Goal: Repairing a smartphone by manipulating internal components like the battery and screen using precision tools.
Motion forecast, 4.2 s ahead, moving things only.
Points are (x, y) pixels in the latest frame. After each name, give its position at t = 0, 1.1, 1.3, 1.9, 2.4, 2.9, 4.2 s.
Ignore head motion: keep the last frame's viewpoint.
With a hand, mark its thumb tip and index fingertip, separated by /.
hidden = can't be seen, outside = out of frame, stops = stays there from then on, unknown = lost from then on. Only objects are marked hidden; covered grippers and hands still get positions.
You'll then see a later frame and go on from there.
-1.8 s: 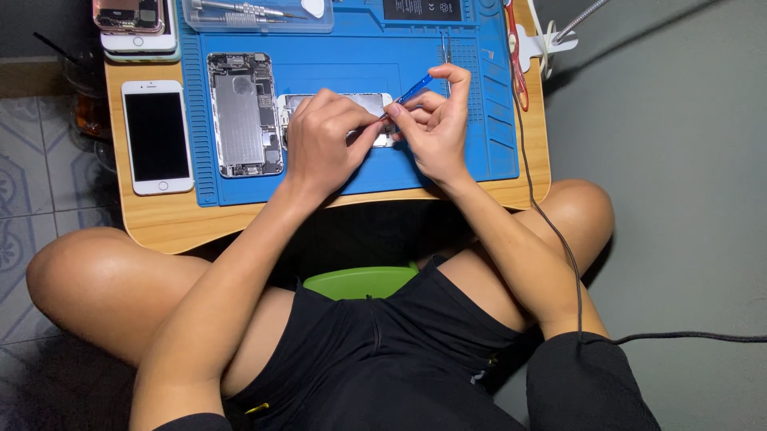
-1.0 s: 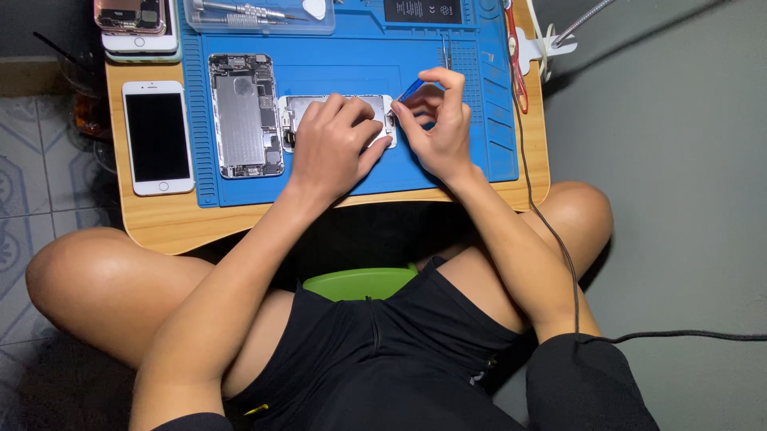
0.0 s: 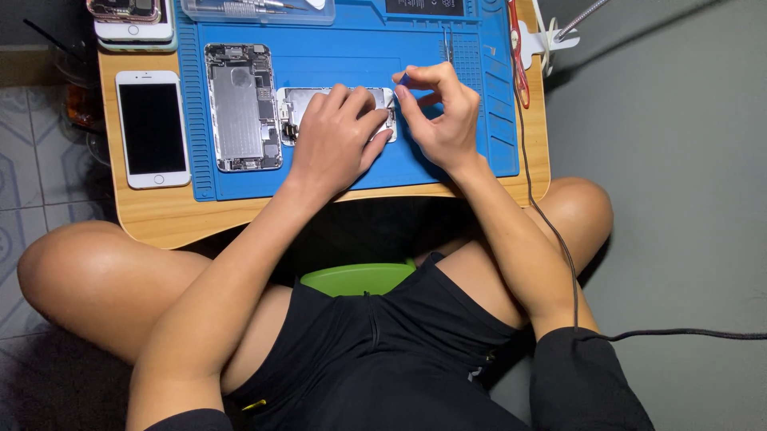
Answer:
right hand: (401, 87)/(409, 75) (402, 77)/(403, 73) (393, 75)/(408, 81) stops

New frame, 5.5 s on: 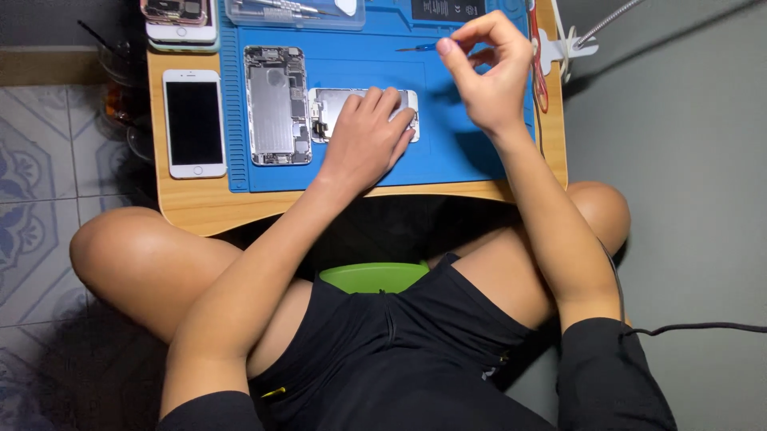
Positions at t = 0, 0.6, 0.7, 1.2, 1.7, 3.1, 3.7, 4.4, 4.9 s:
blue precision screwdriver: (427, 48) outside outside outside outside outside outside hidden hidden
metal tweezers: (472, 52) (472, 52) (472, 52) (476, 46) (479, 42) (529, 17) (523, 13) (474, 91) (470, 92)
right hand: (444, 38)/(455, 43) outside outside (416, 23)/(411, 25) (479, 75)/(472, 72) (510, 11)/(510, 23) (506, 9)/(505, 22) (452, 89)/(454, 97) (447, 87)/(452, 97)

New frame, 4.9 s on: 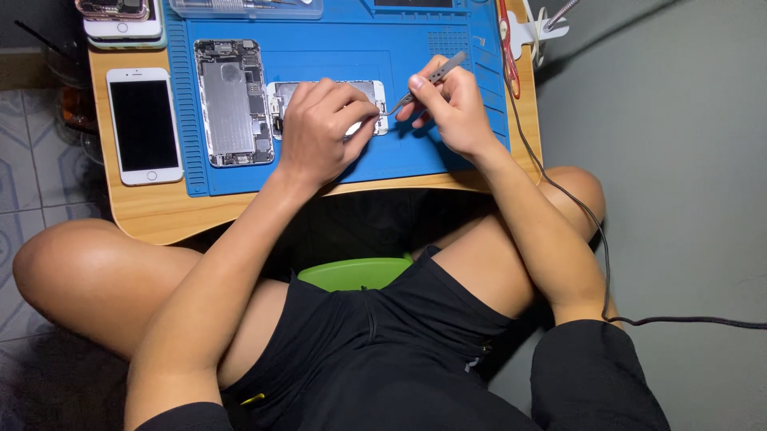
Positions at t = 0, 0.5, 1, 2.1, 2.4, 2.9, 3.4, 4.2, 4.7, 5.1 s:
metal tweezers: (428, 83) (445, 78) (422, 110) (418, 111) (420, 97) (429, 80) (420, 86) stops
right hand: (410, 78)/(417, 88) (429, 79)/(432, 69) (401, 105)/(396, 109) (395, 106)/(390, 112) (396, 98)/(397, 97) (411, 85)/(410, 96) (401, 93)/(400, 97) (402, 93)/(404, 104) stops

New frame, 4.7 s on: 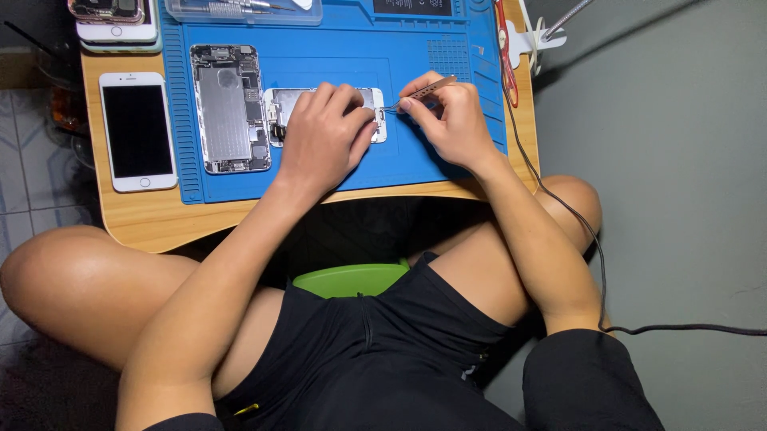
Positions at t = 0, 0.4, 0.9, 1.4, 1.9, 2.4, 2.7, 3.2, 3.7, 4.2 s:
blue precision screwdriver: hidden hidden hidden hidden hidden hidden outside outside (402, 47) (411, 68)
metal tweezers: (423, 92) (421, 93) (422, 93) (486, 58) (471, 58) (463, 63) stops
right hand: (402, 99)/(402, 111) (403, 101)/(403, 112) (402, 102)/(403, 111) (475, 44)/(470, 35) (468, 56)/(470, 33) (458, 58)/(462, 34) outside outside (406, 44)/(415, 22) (402, 80)/(424, 51)

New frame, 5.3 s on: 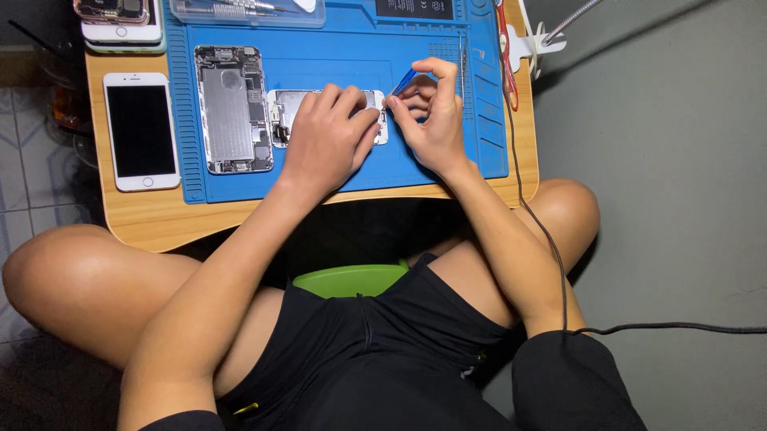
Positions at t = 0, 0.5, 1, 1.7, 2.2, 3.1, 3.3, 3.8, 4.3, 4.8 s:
blue precision screwdriver: (403, 85) (399, 87) (393, 90) (390, 92) (390, 89) (387, 89) (391, 90) (422, 49) outside outside
left hand: (378, 121)/(367, 121) (378, 122)/(367, 122) (377, 121)/(366, 120) (377, 124)/(370, 118) (378, 123)/(371, 121) (382, 143)/(370, 125) stops
right hand: (390, 99)/(416, 70) (388, 99)/(412, 72) (384, 89)/(399, 80) (388, 79)/(400, 86) (390, 78)/(395, 82) (380, 83)/(385, 80) (384, 82)/(395, 84) (445, 36)/(456, 43) outside outside

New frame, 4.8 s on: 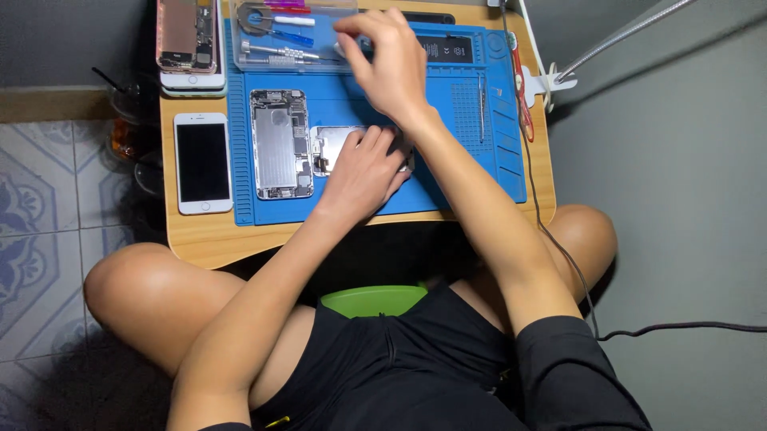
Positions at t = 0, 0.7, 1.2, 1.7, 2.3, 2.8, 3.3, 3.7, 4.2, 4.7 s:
white phone screen assembly: (362, 151) (369, 137) (374, 105) (374, 98) stops
opened phone body: (282, 144) (282, 144) (282, 144) (282, 144) (290, 157) (343, 162) (372, 162) stops
small SIM tray: (500, 92) (504, 91) hidden hidden (480, 93) (413, 148) (402, 153) stops
left hand: (408, 171)/(405, 143) (372, 164)/(381, 128) (378, 128)/(385, 111) (370, 117)/(359, 87) (327, 150)/(280, 89) (366, 127)/(343, 102) (392, 130)/(373, 113) (393, 129)/(377, 113) stops
right hand: (342, 35)/(336, 30) (508, 88)/(505, 84) (505, 83)/(509, 85) (503, 87)/(504, 91) (484, 95)/(484, 88) (415, 146)/(412, 135) (407, 149)/(400, 140) (410, 146)/(402, 137) (410, 145)/(402, 137) (413, 153)/(407, 146)

